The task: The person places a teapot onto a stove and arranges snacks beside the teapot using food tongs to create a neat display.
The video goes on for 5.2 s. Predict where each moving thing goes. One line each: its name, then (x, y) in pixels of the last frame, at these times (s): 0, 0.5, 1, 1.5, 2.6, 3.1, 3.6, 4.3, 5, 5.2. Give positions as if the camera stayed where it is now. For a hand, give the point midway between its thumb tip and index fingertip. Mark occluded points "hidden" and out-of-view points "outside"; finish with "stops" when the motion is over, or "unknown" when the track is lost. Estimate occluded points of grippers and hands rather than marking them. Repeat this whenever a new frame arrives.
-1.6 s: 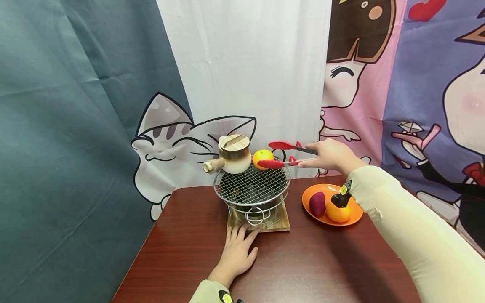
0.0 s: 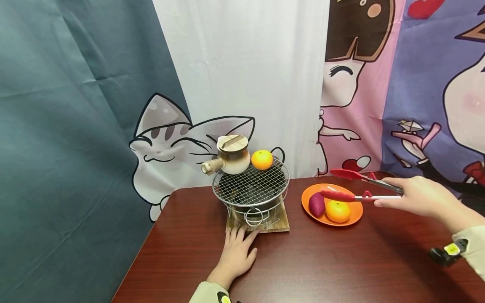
red-tipped metal tongs: (368, 188) (371, 206) (371, 214) (371, 216) (364, 196) (357, 181) (349, 171) (329, 166) (314, 169) (310, 170)
orange: (338, 211) (338, 211) (338, 211) (338, 211) (330, 191) (323, 176) (315, 165) (296, 163) (283, 168) (279, 169)
right hand: (381, 192) (386, 211) (386, 219) (385, 221) (376, 199) (369, 183) (361, 172) (339, 168) (323, 171) (320, 172)

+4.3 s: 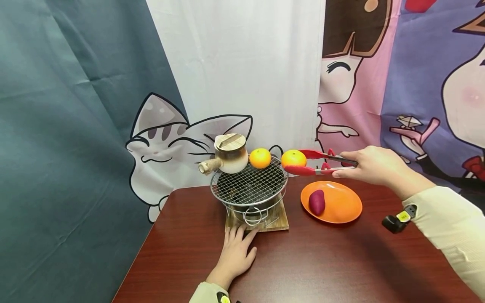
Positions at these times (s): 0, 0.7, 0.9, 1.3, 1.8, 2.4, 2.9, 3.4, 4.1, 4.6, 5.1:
red-tipped metal tongs: (327, 164) (312, 167) (309, 168) (306, 170) (306, 170) (311, 169) (328, 167) (343, 173) (348, 193) (349, 202) (350, 206)
orange: (294, 162) (281, 167) (278, 167) (275, 169) stops
right hand: (337, 165) (321, 169) (318, 170) (315, 171) (315, 171) (321, 171) (338, 169) (354, 177) (358, 195) (358, 207) (360, 210)

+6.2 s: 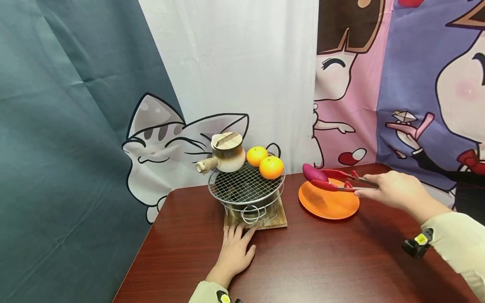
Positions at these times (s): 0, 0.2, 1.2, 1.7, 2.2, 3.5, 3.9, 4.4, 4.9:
red-tipped metal tongs: (350, 183) (351, 176) (344, 159) (332, 158) (316, 163) (284, 181) (282, 182) stops
purple sweet potato: (314, 174) (314, 166) (301, 149) (287, 150) (272, 157) (246, 180) stops
right hand: (360, 186) (361, 178) (356, 161) (343, 162) (328, 168) (295, 184) (293, 185) (292, 185) (291, 181)

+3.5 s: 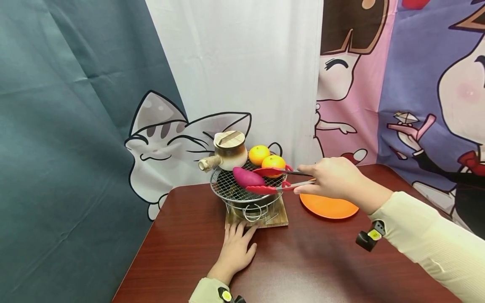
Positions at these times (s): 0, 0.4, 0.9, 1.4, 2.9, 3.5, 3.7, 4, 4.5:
red-tipped metal tongs: (286, 179) (285, 181) (284, 181) (282, 178) (348, 155) (378, 158) (385, 161) (395, 166) (400, 183)
right hand: (298, 183) (296, 184) (295, 184) (294, 180) (360, 157) (394, 161) (402, 164) (411, 172) (413, 189)

